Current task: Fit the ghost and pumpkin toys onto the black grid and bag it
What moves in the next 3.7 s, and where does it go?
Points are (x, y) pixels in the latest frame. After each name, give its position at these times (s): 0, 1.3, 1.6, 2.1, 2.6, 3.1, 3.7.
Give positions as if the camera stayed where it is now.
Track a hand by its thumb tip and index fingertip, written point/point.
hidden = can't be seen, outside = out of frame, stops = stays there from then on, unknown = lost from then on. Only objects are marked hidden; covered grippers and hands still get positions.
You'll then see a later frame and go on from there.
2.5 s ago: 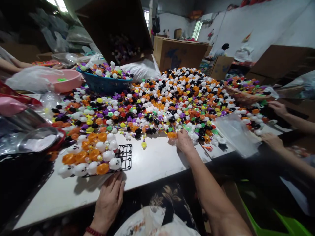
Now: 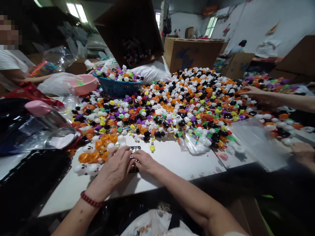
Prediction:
left hand: (132, 159)/(134, 155) (127, 158)/(132, 147) (125, 159)/(131, 147) (127, 158)/(131, 148) (130, 155)/(135, 147) (136, 157)/(140, 147) (135, 154)/(137, 146)

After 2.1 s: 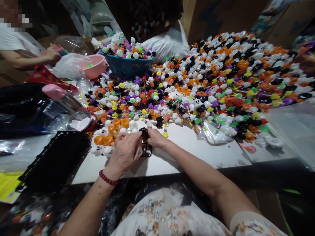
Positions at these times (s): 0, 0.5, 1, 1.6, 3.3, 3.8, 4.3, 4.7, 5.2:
black toy: (144, 134) hidden hidden hidden hidden hidden hidden hidden (140, 124)
left hand: (139, 144)/(144, 134) (143, 141)/(147, 132) (148, 144)/(153, 134) (148, 140)/(149, 132) (149, 143)/(147, 130) (146, 130)/(147, 125) (148, 133)/(148, 123) (157, 137)/(157, 125) (158, 166)/(157, 154)
right hand: (145, 139)/(141, 137) (142, 141)/(142, 139) (162, 130)/(161, 128) (179, 121)/(177, 121) unknown

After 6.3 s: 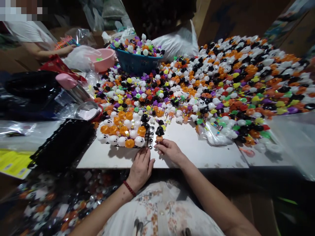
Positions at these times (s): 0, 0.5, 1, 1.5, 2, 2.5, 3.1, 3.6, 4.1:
black toy with orange collar: (159, 132) (166, 139) (154, 140) (148, 144) (148, 141) (148, 141) hidden hidden hidden
white ghost toy: (202, 103) (202, 103) (202, 103) (203, 102) (203, 102) (174, 114) (151, 131) hidden hidden
left hand: (152, 161)/(151, 150) (152, 160)/(151, 149) (152, 160)/(152, 150) (150, 160)/(152, 151) (151, 158)/(151, 150) (151, 160)/(155, 147) (150, 147)/(156, 136) (158, 139)/(159, 130) (154, 137)/(155, 127)
right hand: (156, 146)/(155, 145) (155, 143)/(157, 144) (151, 147)/(150, 145) (149, 150)/(145, 147) (200, 113)/(203, 112) (167, 125)/(167, 125) (152, 139)/(150, 139) (168, 131)/(167, 128) (186, 122)/(185, 121)

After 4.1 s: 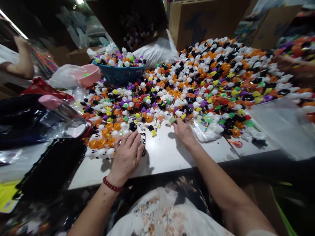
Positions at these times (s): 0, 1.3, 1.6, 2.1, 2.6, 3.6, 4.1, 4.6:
black grid rack with toys: (114, 142) (114, 142) (114, 142) (114, 142) (114, 142) (114, 142) (116, 150) (118, 159)
white ghost toy: (128, 152) (128, 152) (128, 152) (128, 152) (128, 152) (128, 152) (128, 152) (118, 173)
orange pumpkin toy: (129, 141) (129, 141) (129, 141) (129, 141) (129, 141) (129, 141) (129, 141) (124, 161)
black toy: (133, 127) (133, 127) (133, 127) (133, 127) (133, 127) (133, 127) (133, 127) (137, 144)
black toy: (134, 135) (134, 135) (134, 135) (134, 135) (134, 135) (134, 135) (134, 135) (133, 155)
black toy with orange collar: (138, 150) (138, 150) (138, 150) (138, 150) (138, 150) (138, 150) (138, 150) (126, 180)
white ghost toy: hidden hidden hidden hidden hidden hidden (139, 141) (134, 165)
white ghost toy: (169, 118) hidden hidden hidden hidden hidden (143, 134) (142, 158)
white toy with yellow collar: hidden hidden hidden (160, 130) (149, 123) (144, 125) (142, 126) (143, 152)
left hand: (142, 145)/(142, 135) (146, 139)/(145, 128) (151, 139)/(150, 133) (149, 141)/(150, 134) (148, 139)/(148, 132) (148, 140)/(148, 132) (145, 179)/(153, 171) (95, 171)/(108, 157)
right hand: (173, 125)/(172, 124) (167, 125)/(165, 123) (185, 119)/(183, 119) (162, 129)/(161, 128) (142, 132)/(142, 129) (142, 134)/(140, 132) unknown

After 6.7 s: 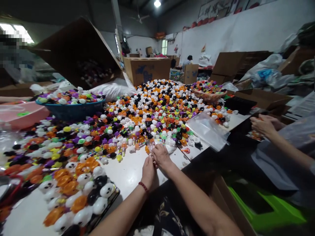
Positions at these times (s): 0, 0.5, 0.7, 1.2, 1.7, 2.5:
clear plastic bag: (157, 148) (157, 142) (159, 140) (160, 148) (157, 145) (149, 171)
right hand: (153, 151)/(153, 152) (160, 136)/(160, 139) (162, 130)/(162, 133) (162, 133)/(163, 123) (171, 148)/(171, 138) (153, 175)/(156, 178)

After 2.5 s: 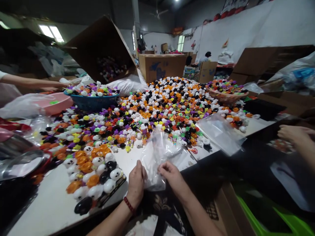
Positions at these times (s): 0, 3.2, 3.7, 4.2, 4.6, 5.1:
clear plastic bag: (154, 164) hidden hidden outside outside (110, 213)
clear plastic bag: (161, 144) (221, 139) (116, 87) (133, 109) (137, 112) (137, 112)
right hand: (157, 167)/(160, 171) (207, 148)/(205, 148) (80, 111)/(85, 115) (102, 120)/(107, 118) (74, 222)/(60, 216) (218, 182)/(219, 185)

